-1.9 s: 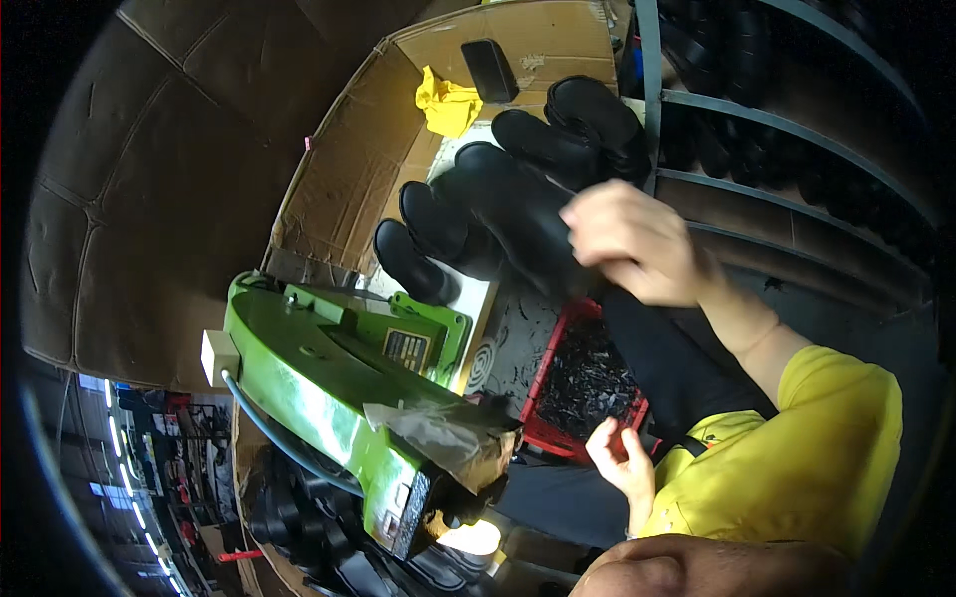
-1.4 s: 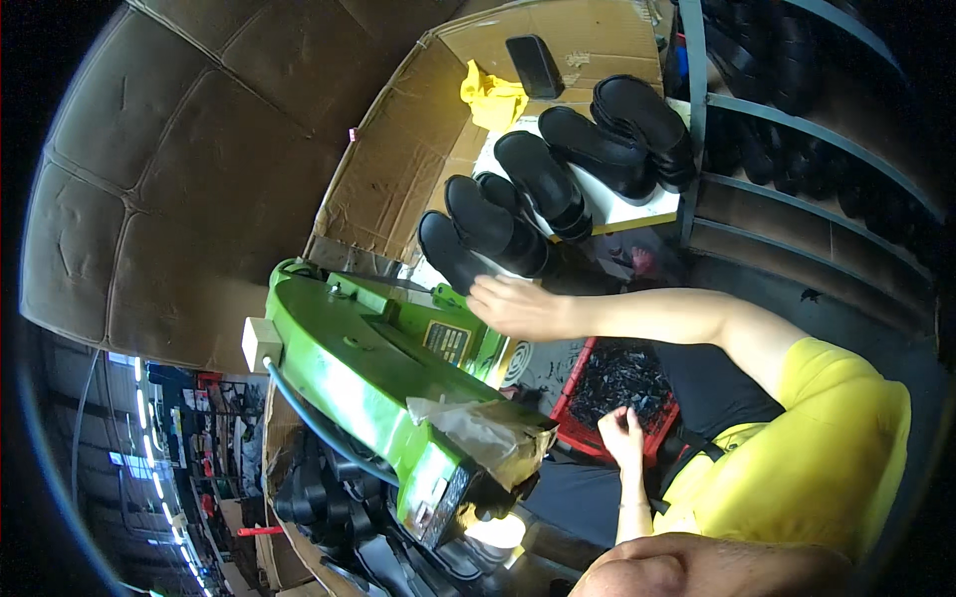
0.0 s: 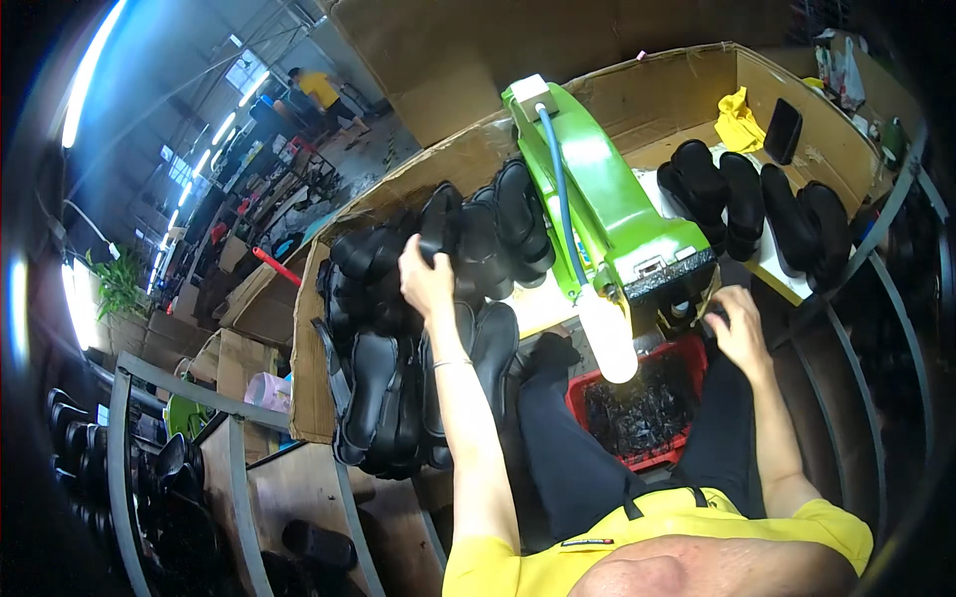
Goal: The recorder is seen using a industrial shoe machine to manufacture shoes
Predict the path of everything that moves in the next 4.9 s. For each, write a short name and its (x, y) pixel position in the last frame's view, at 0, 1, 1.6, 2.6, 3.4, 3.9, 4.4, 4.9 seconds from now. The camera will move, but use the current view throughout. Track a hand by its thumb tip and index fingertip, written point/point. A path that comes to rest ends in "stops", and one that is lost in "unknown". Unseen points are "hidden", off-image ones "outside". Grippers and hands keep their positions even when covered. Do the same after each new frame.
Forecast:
black shoe sole: (438, 221) (650, 411) (678, 413) (702, 378) (675, 395) (696, 381) (720, 352) (690, 372)
black shoe sole: hidden (469, 322) (469, 322) (455, 319) (459, 254) stops
left hand: (435, 257)/(414, 237) (624, 428)/(614, 390) (666, 397)/(648, 374) (511, 396)/(489, 355) (549, 340)/(539, 317) (658, 408)/(639, 389) (656, 392)/(638, 368) (614, 394)/(600, 370)
right hand: (715, 318)/(717, 300) (672, 442)/(681, 431) (710, 437)/(706, 420) (750, 360)/(754, 334) (751, 381)/(751, 352) (766, 360)/(765, 339) (765, 296)/(765, 272) (743, 314)/(746, 288)

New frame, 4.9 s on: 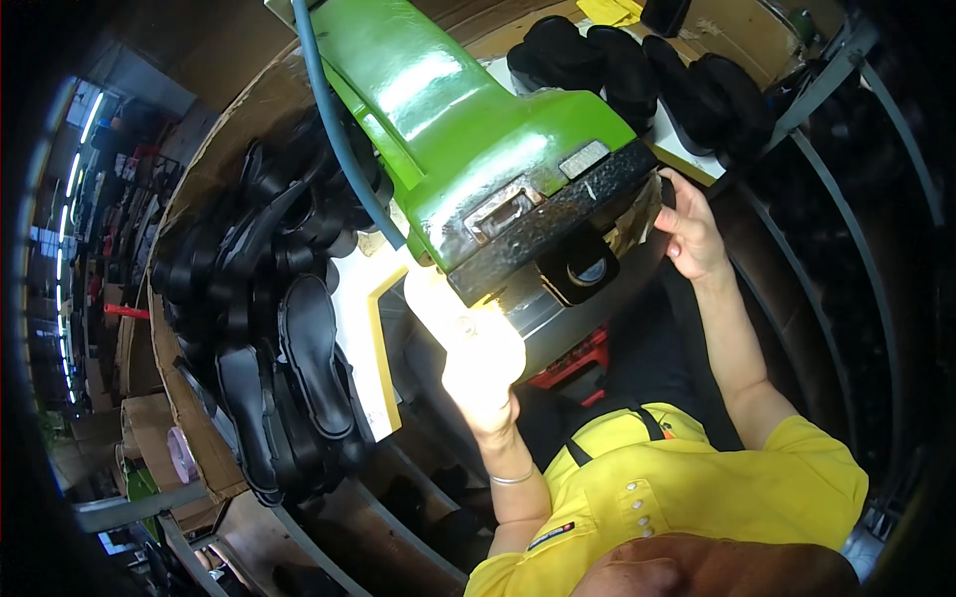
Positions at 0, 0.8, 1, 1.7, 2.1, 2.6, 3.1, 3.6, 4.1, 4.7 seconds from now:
black shoe sole: (597, 298) (538, 333) (536, 333) (536, 329) (522, 326) (523, 314) (536, 321) (561, 308) (585, 304) (611, 278)
left hand: (506, 351)/(479, 322) (451, 380)/(431, 365) (455, 393)/(426, 375) (498, 379)/(464, 363) (547, 329)/(503, 306) (532, 311)/(490, 327) (524, 342)/(503, 340) (559, 310)/(536, 303) (561, 318)/(532, 301) (526, 326)/(499, 314)
right hand: (652, 211)/(649, 178) (608, 270)/(609, 246) (595, 280)/(600, 254) (579, 289)/(587, 266) (576, 296)/(582, 268) (587, 282)/(587, 256) (549, 320)/(553, 282) (567, 340)/(557, 306) (644, 316)/(647, 293) (654, 273)/(662, 239)

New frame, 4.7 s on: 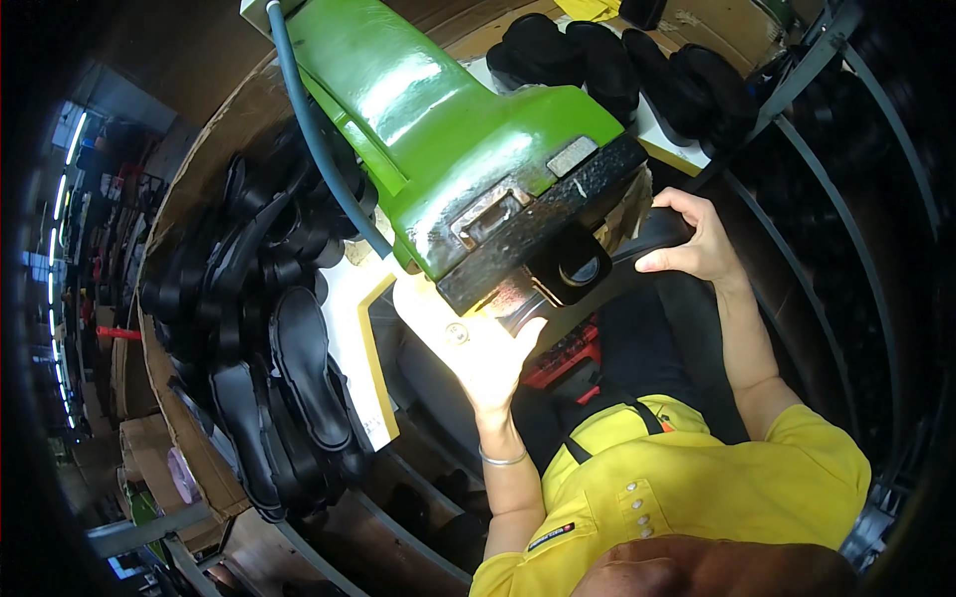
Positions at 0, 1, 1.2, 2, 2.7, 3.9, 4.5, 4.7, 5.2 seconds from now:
black shoe sole: (600, 273) (553, 305) (535, 317) (528, 314) (538, 313) (534, 326) (598, 324) (770, 155) (559, 33)
left hand: (518, 326)/(490, 316) (540, 337)/(498, 324) (502, 350)/(460, 334) (532, 355)/(492, 323) (541, 343)/(511, 326) (526, 348)/(514, 341) (563, 359)/(545, 328) (537, 319)/(528, 317) (520, 328)/(523, 325)
right hand: (644, 266)/(650, 231) (583, 303)/(591, 242) (562, 330)/(567, 268) (544, 338)/(554, 270) (570, 319)/(577, 262) (540, 346)/(557, 271) (611, 351)/(607, 296) (719, 246)/(766, 220) (575, 88)/(572, 68)

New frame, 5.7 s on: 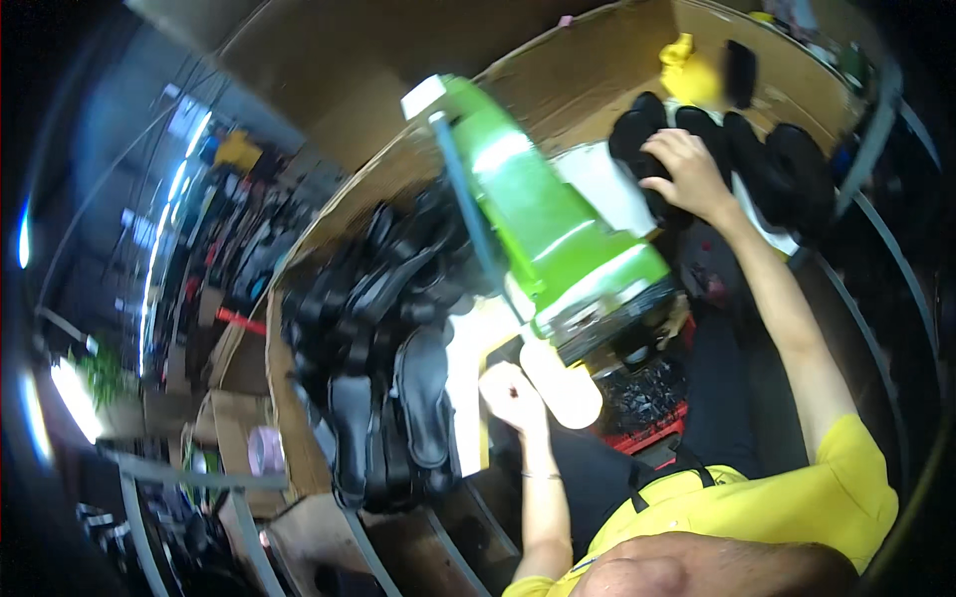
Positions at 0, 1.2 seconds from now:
black shoe sole: (639, 152) (585, 156)
black shoe sole: (388, 287) (618, 429)
left hand: (510, 368)/(510, 368) (592, 460)/(568, 443)
right hand: (650, 184)/(650, 151) (679, 416)/(669, 385)

